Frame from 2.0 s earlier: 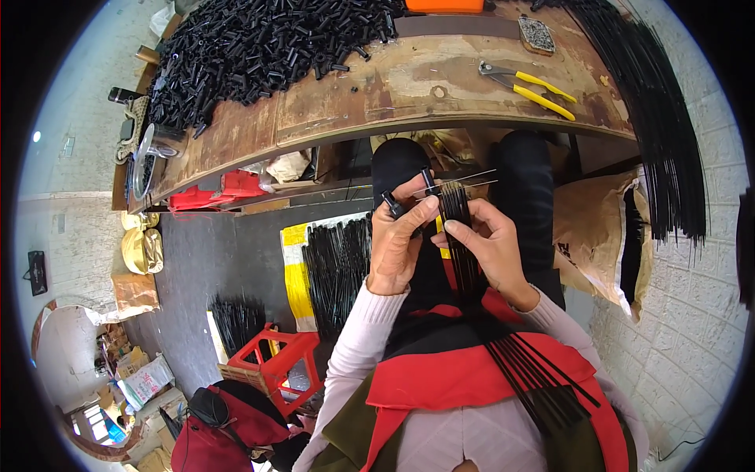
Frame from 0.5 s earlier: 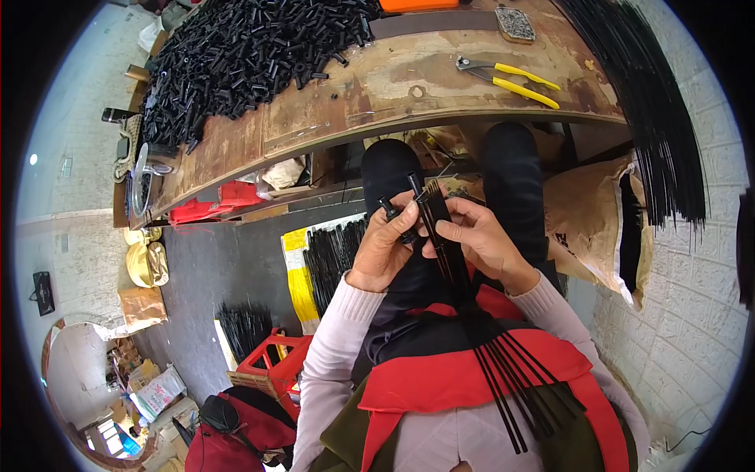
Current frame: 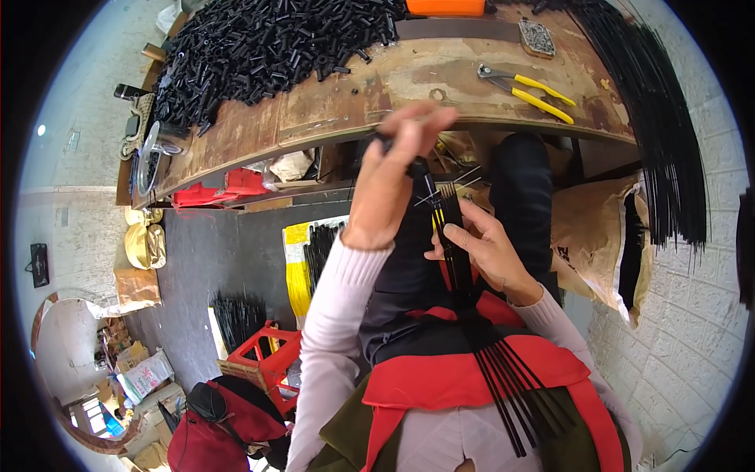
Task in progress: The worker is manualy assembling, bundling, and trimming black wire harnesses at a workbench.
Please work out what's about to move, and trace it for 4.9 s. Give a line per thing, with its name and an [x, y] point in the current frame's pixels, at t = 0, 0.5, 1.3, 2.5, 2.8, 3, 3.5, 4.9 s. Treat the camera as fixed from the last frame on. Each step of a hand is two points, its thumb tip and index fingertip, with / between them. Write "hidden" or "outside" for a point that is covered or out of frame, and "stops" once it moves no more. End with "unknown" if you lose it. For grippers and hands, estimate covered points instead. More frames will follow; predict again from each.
bundle of thin black rods: [467, 309] [466, 309] [464, 307] [462, 306] [462, 309] [462, 307] [409, 239] [411, 208]
long black plastic sleeve: [385, 143] [417, 151] [421, 157] [415, 165] [413, 167] [413, 169] [393, 165] [381, 148]
left hand: [413, 137]/[428, 118] [423, 169]/[422, 150] [419, 166]/[414, 146] [418, 199]/[402, 155] [421, 203]/[387, 146] [414, 201]/[402, 148] [406, 208]/[398, 180] [396, 190]/[398, 156]
right hand: [446, 229]/[433, 210] [445, 227]/[431, 208] [444, 226]/[431, 203] [441, 223]/[430, 203] [442, 227]/[428, 210] [440, 225]/[423, 212] [427, 223]/[419, 194] [419, 204]/[413, 199]

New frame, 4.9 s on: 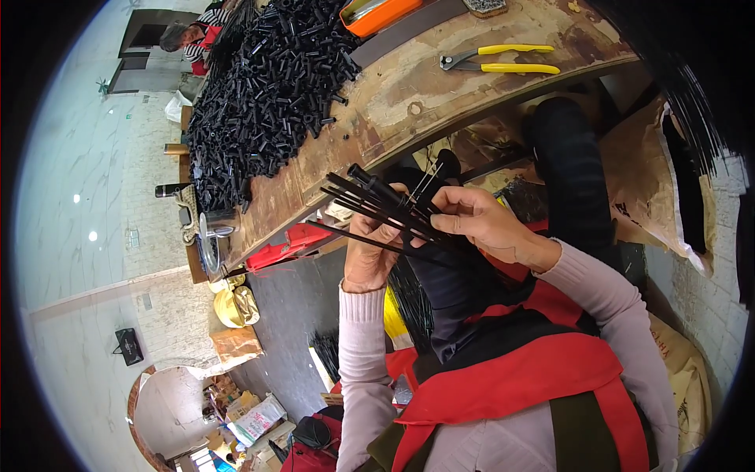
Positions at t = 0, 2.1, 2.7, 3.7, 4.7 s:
bundle of thin black rods: [425, 231] [411, 233] [410, 238] [411, 234] [447, 215]
long black plastic sleeve: [375, 188] [379, 162] [385, 176] [387, 178] [434, 171]
left hand: [399, 223]/[397, 186] [416, 203]/[412, 188] [431, 207]/[423, 194] [432, 210]/[437, 189] [462, 203]/[466, 183]
right hand: [432, 224]/[427, 220] [429, 210]/[432, 194] [441, 211]/[440, 208] [442, 220]/[446, 218] [507, 73]/[501, 45]

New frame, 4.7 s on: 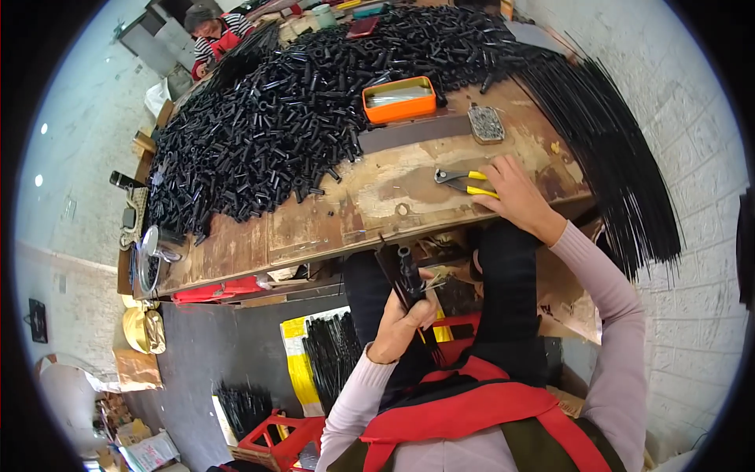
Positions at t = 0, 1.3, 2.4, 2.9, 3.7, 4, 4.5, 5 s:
bundle of thin black rods: [412, 307] [436, 334] [423, 308] [413, 304] [399, 325] [409, 321] [395, 317] [407, 322]
long black plastic sleeve: [408, 269] [451, 304] [427, 272] [412, 259] [398, 284] [414, 281] [392, 279] [411, 287]
yellow-handled cutting pliers: [474, 183] [493, 364] [493, 310] [482, 311] [466, 340] [478, 336] [473, 324] [480, 329]
left hand: [427, 300]/[431, 284] [458, 342]/[469, 314] [444, 301]/[453, 278] [436, 303]/[448, 285] [419, 323]/[429, 321] [435, 321]/[438, 314] [419, 311]/[421, 304] [432, 322]/[429, 314]
right hand: [481, 196]/[484, 171] [484, 372]/[481, 343] [496, 309]/[491, 278] [481, 327]/[489, 318] [461, 338]/[479, 350] [479, 333]/[497, 339] [472, 324]/[455, 297] [481, 324]/[472, 321]

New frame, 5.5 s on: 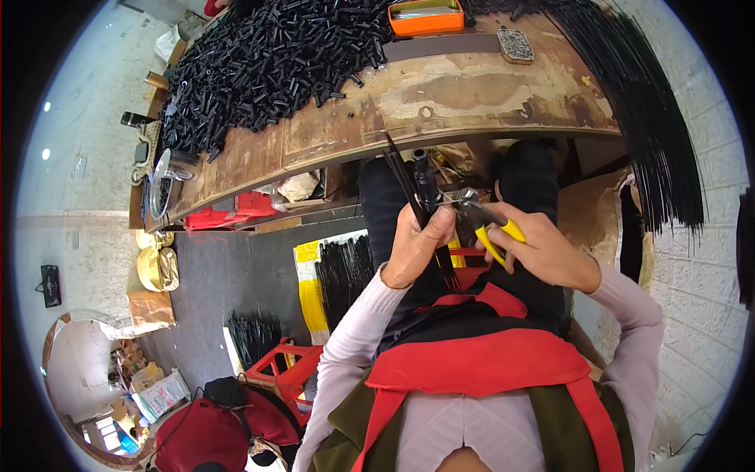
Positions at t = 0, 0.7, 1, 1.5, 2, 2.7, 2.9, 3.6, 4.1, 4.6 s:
bundle of thin black rods: [422, 217] [431, 211] [425, 212] [416, 218] [426, 218] [436, 221] [437, 217] [427, 213] [432, 210] [436, 211]
long black plastic sleeve: [425, 175] [435, 165] [430, 171] [407, 180] [424, 177] [443, 185] [446, 179] [430, 172] [439, 170] [447, 172]
yellow-handled cutting pliers: [493, 229] [505, 214] [502, 216] [487, 216] [501, 226] [516, 225] [518, 224] [504, 225] [504, 220] [511, 230]
left hand: [444, 207]/[451, 223] [460, 202]/[452, 207] [454, 205]/[449, 211] [439, 218]/[436, 221] [455, 214]/[446, 219] [465, 223]/[456, 224] [467, 219]/[473, 212] [453, 208]/[453, 212] [460, 209]/[459, 208] [462, 210]/[463, 216]
right hand: [493, 233]/[478, 216] [521, 223]/[489, 182] [518, 218]/[489, 180] [478, 224]/[460, 204] [499, 235]/[484, 221] [514, 232]/[508, 237] [516, 233]/[512, 233] [502, 236]/[485, 206] [521, 228]/[490, 184] [512, 259]/[509, 216]

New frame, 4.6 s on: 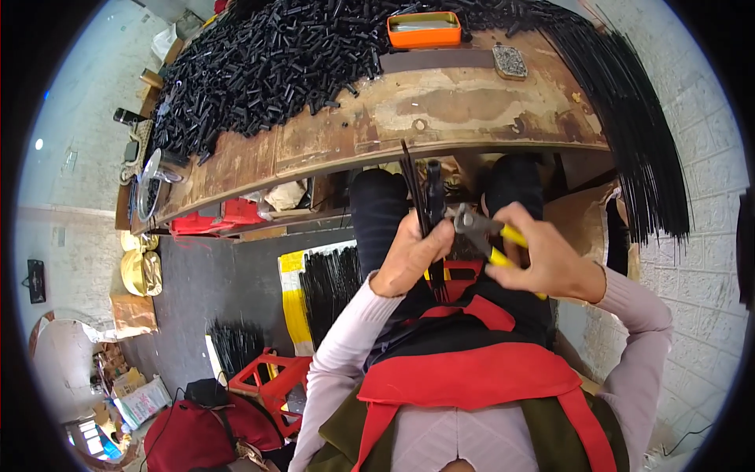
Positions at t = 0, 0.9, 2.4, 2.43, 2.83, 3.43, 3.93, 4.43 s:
bundle of thin black rods: [425, 224] [425, 235] [422, 241] [422, 241] [425, 232] [434, 192] [422, 208] [403, 231]
long black plastic sleeve: [435, 185] [438, 202] [431, 206] [432, 207] [435, 200] [439, 160] [422, 172] [405, 189]
yellow-handled cutting pliers: [498, 242] [501, 259] [496, 254] [497, 255] [501, 248] [503, 63] [509, 46] [519, 117]
left hand: [450, 223]/[450, 229] [463, 240]/[470, 211] [456, 246]/[453, 232] [456, 248]/[454, 233] [458, 237]/[451, 225] [457, 185]/[464, 173] [445, 193]/[450, 184] [409, 218]/[436, 194]
right hand: [500, 270]/[496, 228] [511, 291]/[499, 262] [497, 266]/[497, 271] [497, 267]/[498, 274] [491, 260]/[505, 271] [509, 68]/[510, 61] [510, 62]/[514, 61] [499, 123]/[494, 125]

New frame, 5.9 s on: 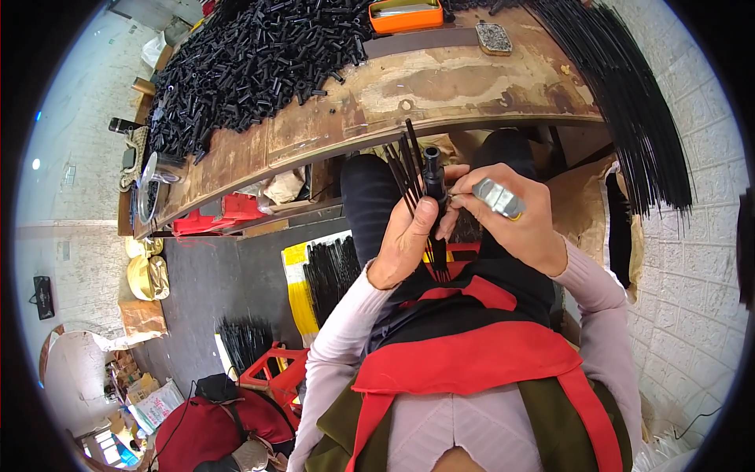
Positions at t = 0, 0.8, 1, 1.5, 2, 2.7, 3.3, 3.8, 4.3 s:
bundle of thin black rods: [423, 210] [417, 201] [406, 202] [419, 208] [406, 209] [328, 182] [334, 171] [367, 177] [387, 199]
long black plastic sleeve: [434, 171] [430, 160] [414, 163] [434, 172] [415, 169] [310, 136] [325, 129] [358, 117] [390, 151]
yellow-handled cutting pliers: [501, 199] [482, 162] [502, 208] [502, 219] [485, 214] [487, 130] [459, 144] [461, 171] [463, 210]
left hand: [430, 199]/[462, 173] [415, 179]/[454, 161] [403, 180]/[453, 172] [416, 192]/[458, 196] [399, 190]/[446, 192] [305, 160]/[358, 139] [306, 154]/[374, 146] [336, 143]/[402, 147] [369, 170]/[423, 181]
right hand: [467, 202]/[466, 191] [471, 186]/[469, 173] [499, 219]/[500, 214] [498, 231]/[482, 217] [492, 230]/[491, 223] [478, 153]/[477, 139] [461, 166]/[446, 148] [457, 186]/[445, 190] [459, 221]/[449, 217]

